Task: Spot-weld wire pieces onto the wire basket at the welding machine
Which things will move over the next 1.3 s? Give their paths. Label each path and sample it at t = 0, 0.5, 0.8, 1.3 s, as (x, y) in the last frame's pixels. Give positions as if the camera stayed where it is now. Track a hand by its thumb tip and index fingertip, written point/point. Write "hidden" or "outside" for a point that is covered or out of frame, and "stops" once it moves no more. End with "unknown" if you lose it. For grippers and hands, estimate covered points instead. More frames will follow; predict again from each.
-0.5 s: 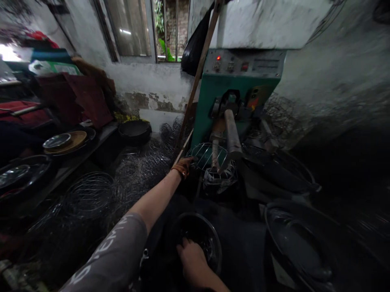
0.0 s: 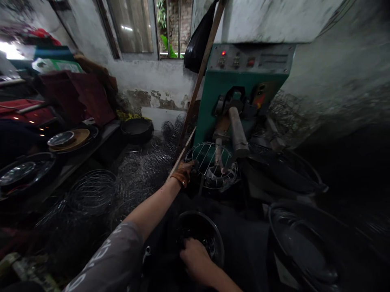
right hand: (186, 265)/(183, 261) (197, 238)/(195, 238) (216, 197)/(218, 200) (219, 186)/(221, 189)

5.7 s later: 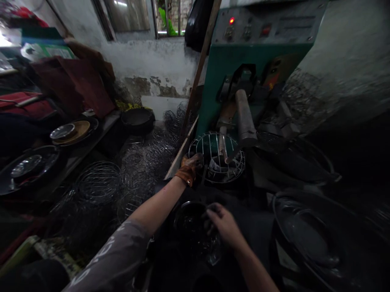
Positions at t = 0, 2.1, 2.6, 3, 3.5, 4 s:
right hand: (205, 209)/(206, 211) (195, 244)/(185, 235) (199, 230)/(194, 229) (192, 284)/(184, 280) (222, 175)/(224, 179) (219, 175)/(220, 179)

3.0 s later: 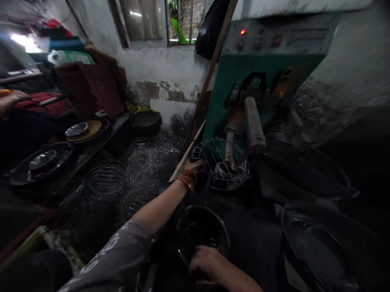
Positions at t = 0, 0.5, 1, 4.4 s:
right hand: (193, 289)/(185, 285) (229, 181)/(230, 186) (225, 181)/(226, 185) (229, 181)/(228, 183)

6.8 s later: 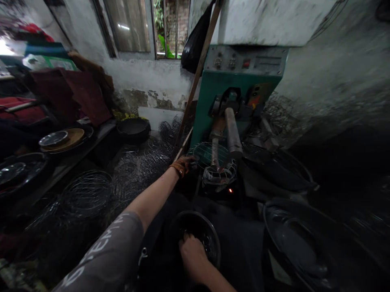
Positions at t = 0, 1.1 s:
left hand: (199, 160)/(196, 154) (202, 166)/(194, 166)
right hand: (184, 261)/(179, 250) (212, 183)/(215, 186)

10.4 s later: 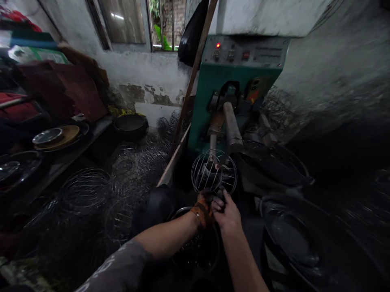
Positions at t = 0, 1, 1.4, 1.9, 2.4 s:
round wire basket: (214, 173) (221, 181) (214, 178) (213, 175) (212, 175)
left hand: (211, 190)/(218, 196) (202, 180)/(197, 156) (200, 186)/(200, 166) (204, 181)/(202, 163) (202, 178)/(199, 162)

